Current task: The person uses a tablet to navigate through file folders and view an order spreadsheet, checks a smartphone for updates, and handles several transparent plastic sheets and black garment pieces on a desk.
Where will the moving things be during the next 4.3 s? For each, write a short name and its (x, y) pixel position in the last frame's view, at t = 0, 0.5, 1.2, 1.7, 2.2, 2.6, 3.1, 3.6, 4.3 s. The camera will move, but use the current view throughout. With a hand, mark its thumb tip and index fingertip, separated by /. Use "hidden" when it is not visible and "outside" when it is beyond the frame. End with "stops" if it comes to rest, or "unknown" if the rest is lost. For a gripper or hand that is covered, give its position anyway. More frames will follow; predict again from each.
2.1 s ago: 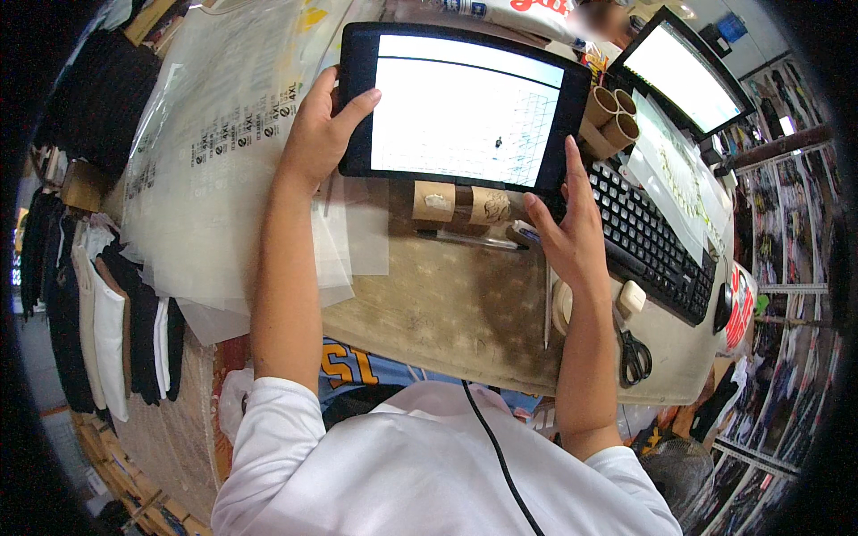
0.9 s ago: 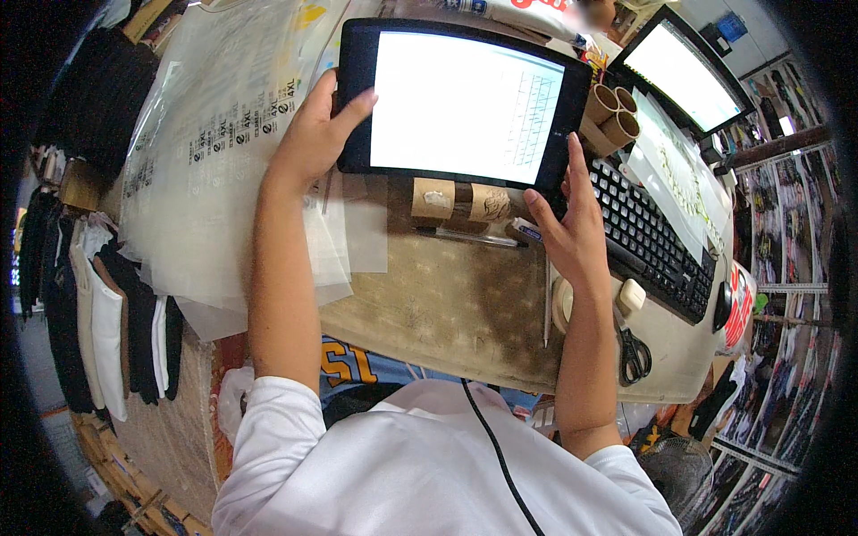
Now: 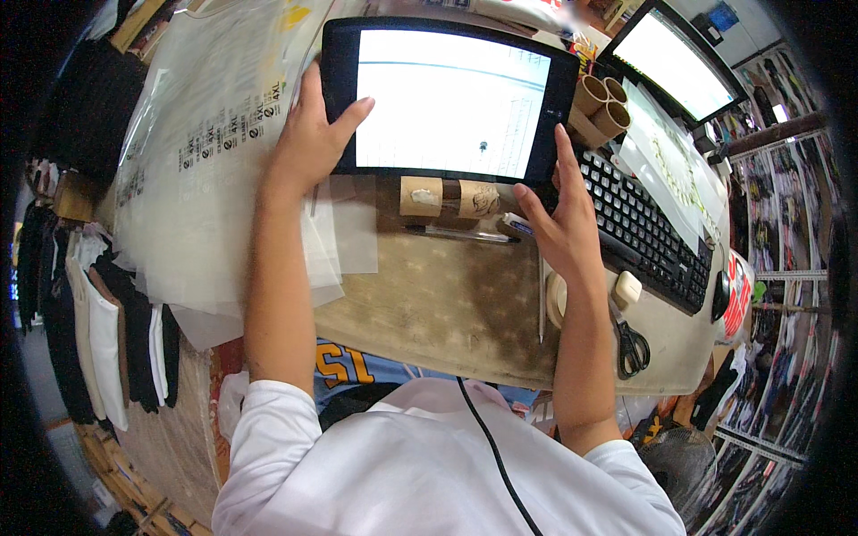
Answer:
left hand: (366, 107)/(322, 58) (360, 136)/(332, 80) (365, 102)/(344, 78) (362, 118)/(347, 87) (372, 117)/(350, 83) (360, 109)/(353, 87) (342, 94)/(337, 64) (334, 92)/(294, 31) (411, 140)/(429, 61)
right hand: (520, 190)/(560, 132) (519, 194)/(559, 136) (519, 193)/(560, 134) (523, 192)/(563, 134) (523, 191)/(566, 135) (523, 188)/(568, 139) (520, 189)/(563, 133) (518, 196)/(531, 135) (523, 187)/(549, 127)

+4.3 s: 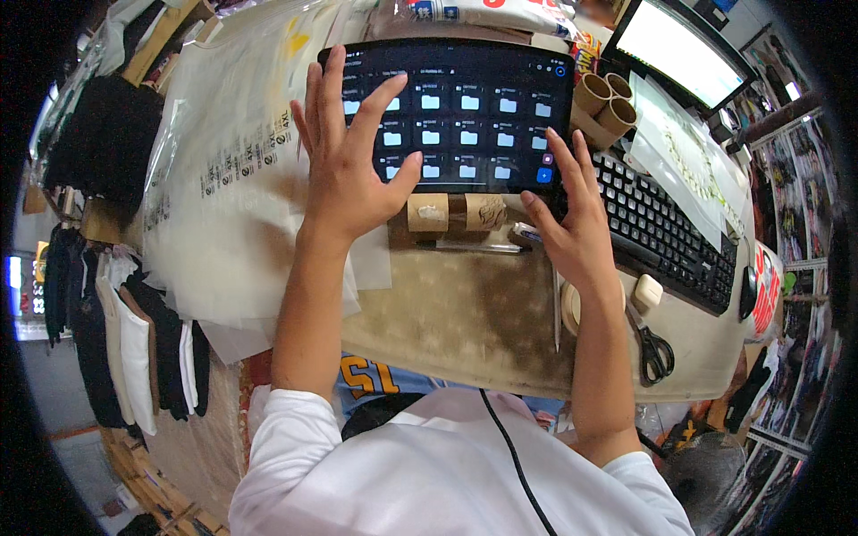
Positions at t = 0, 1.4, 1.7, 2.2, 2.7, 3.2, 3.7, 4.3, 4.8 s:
left hand: (412, 158)/(415, 80) (341, 112)/(336, 87) (352, 117)/(338, 90) (363, 119)/(335, 89) (365, 130)/(334, 87) (372, 146)/(332, 86) (375, 150)/(333, 87) (384, 140)/(325, 90) (381, 136)/(322, 90)
right hand: (528, 195)/(549, 131) (529, 202)/(551, 138) (526, 204)/(548, 139) (523, 209)/(536, 143) (527, 201)/(548, 137) (528, 200)/(549, 139) (527, 201)/(548, 140) (526, 200)/(542, 142) (521, 207)/(522, 156)

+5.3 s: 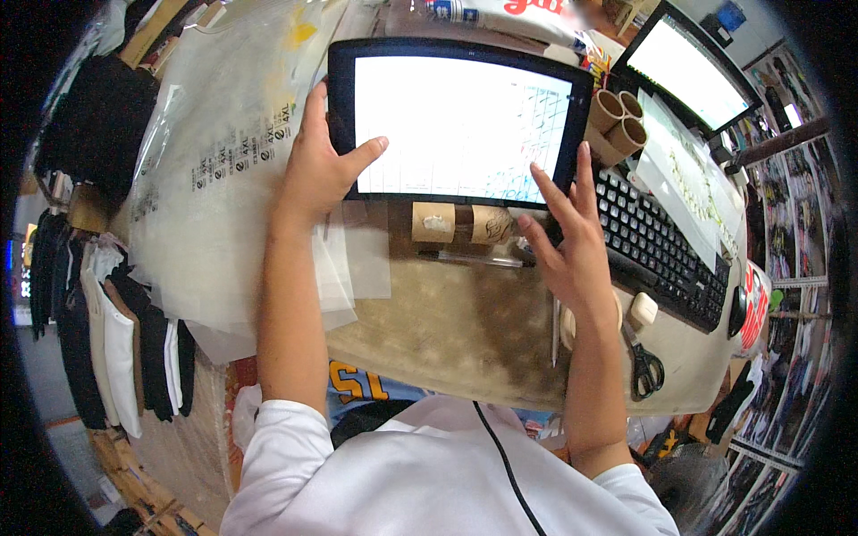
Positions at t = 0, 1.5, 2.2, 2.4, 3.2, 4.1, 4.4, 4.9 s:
bagged white shirt with red lettering: (503, 16) (503, 16) outside outside outside outside stops
left hand: (384, 139)/(331, 88) (297, 57)/(283, 32) (498, 39)/outside (486, 10)/outside (500, 11)/(500, 6) outside/(511, 522) outside outside/(498, 534)
right hand: (525, 218)/(534, 170) (521, 214)/(532, 160) (519, 218)/(536, 160) (520, 218)/(540, 158) (521, 219)/(542, 161) (531, 206)/(555, 156) (532, 196)/(550, 148) (472, 217)/(488, 160)

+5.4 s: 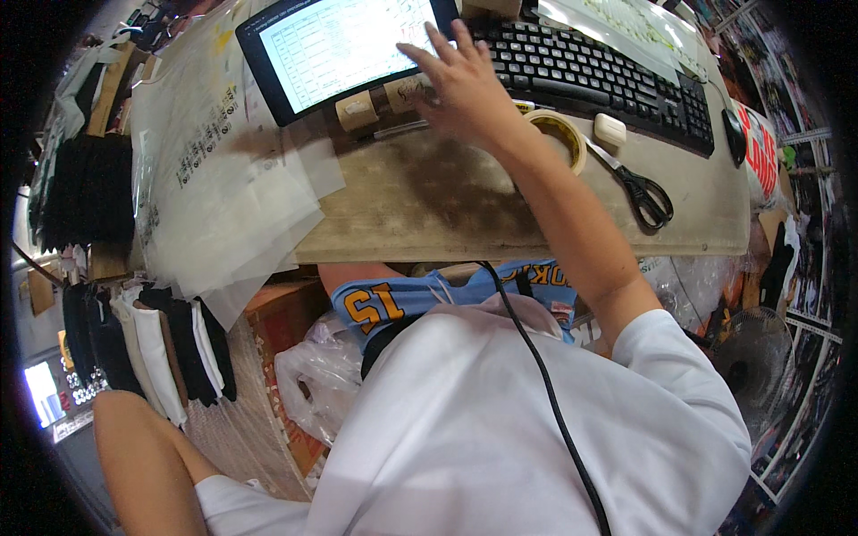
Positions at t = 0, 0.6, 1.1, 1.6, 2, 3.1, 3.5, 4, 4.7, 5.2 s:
left hand: (430, 387)/(433, 329) (424, 385)/(412, 338) (407, 370)/(387, 326) (378, 370)/(350, 332) (102, 189)/(122, 176) (220, 82)/(221, 79) (221, 77)/(230, 70) (226, 71)/(242, 59) (218, 74)/(237, 61) (232, 71)/(256, 61)
right hand: (414, 94)/(400, 44) (408, 95)/(397, 47) (394, 128)/(364, 99) (406, 116)/(374, 85) (402, 109)/(371, 77) (393, 87)/(373, 57) (494, 80)/(478, 49) (577, 283)/(579, 284) (570, 241)/(578, 243) outside

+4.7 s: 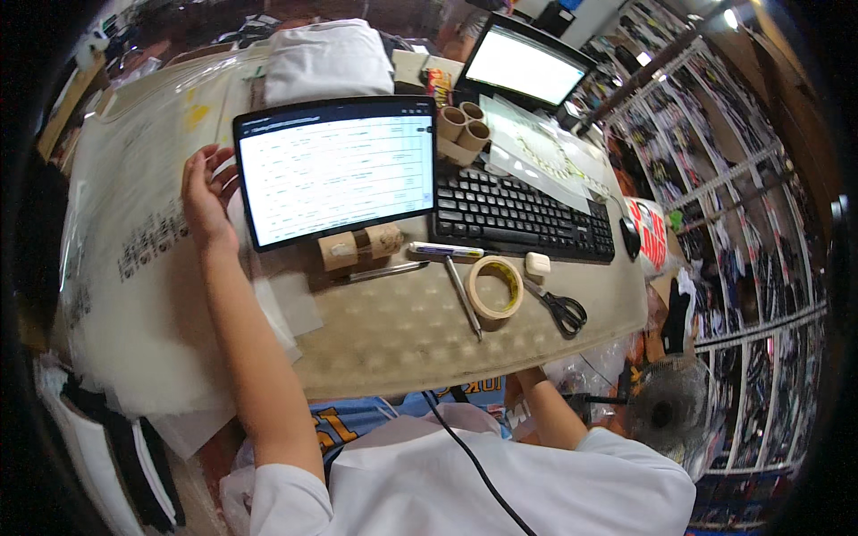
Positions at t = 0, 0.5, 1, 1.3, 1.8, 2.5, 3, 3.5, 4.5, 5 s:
smartphone in pink case: hidden hidden hidden hidden (520, 54) (480, 169) (450, 169) (456, 170) (471, 169) (479, 165)
left hand: (197, 154)/(215, 146) (213, 158)/(234, 154) (217, 149)/(244, 155) (228, 143)/(251, 147) (201, 145)/(208, 125) (479, 173)/(469, 142) (432, 169)/(433, 133) (435, 170)/(440, 134) (451, 186)/(478, 172) (459, 196)/(472, 167)
right hand: (493, 353)/(499, 353) (503, 130)/(488, 133) (397, 119)/(419, 123) (409, 114)/(430, 111) (521, 66)/(515, 52) (451, 202)/(496, 159) (447, 231)/(481, 150) (478, 192)/(484, 152) (504, 182)/(485, 153) (503, 182)/(484, 168)

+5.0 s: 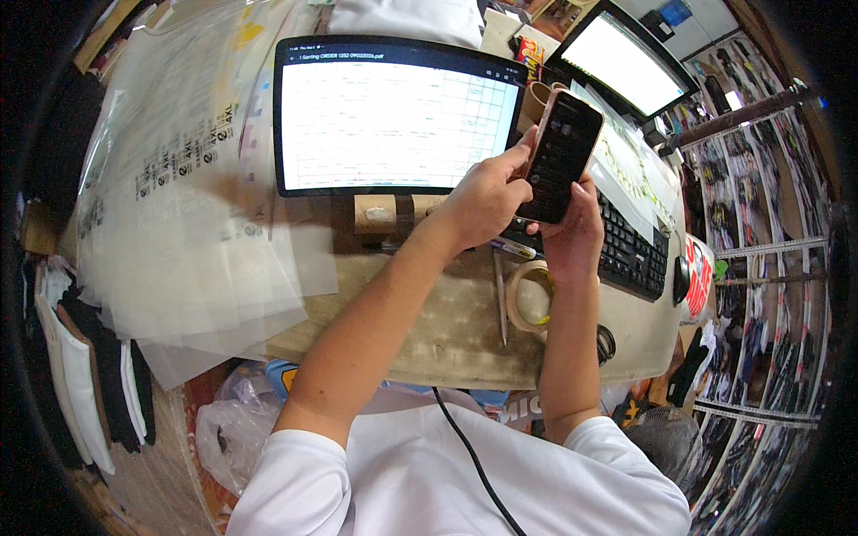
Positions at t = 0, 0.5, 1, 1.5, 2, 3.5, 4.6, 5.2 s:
left hand: (528, 185)/(550, 156) (528, 174)/(533, 151) (530, 188)/(542, 145) (535, 188)/(537, 145) (536, 185)/(538, 147) (524, 171)/(538, 169) (529, 181)/(542, 152) (517, 165)/(537, 174)
right hand: (579, 184)/(563, 162) (576, 189)/(560, 164) (576, 189)/(563, 162) (571, 192)/(562, 165) (574, 186)/(559, 162) (576, 191)/(561, 157) (568, 192)/(559, 161) (564, 199)/(556, 161)

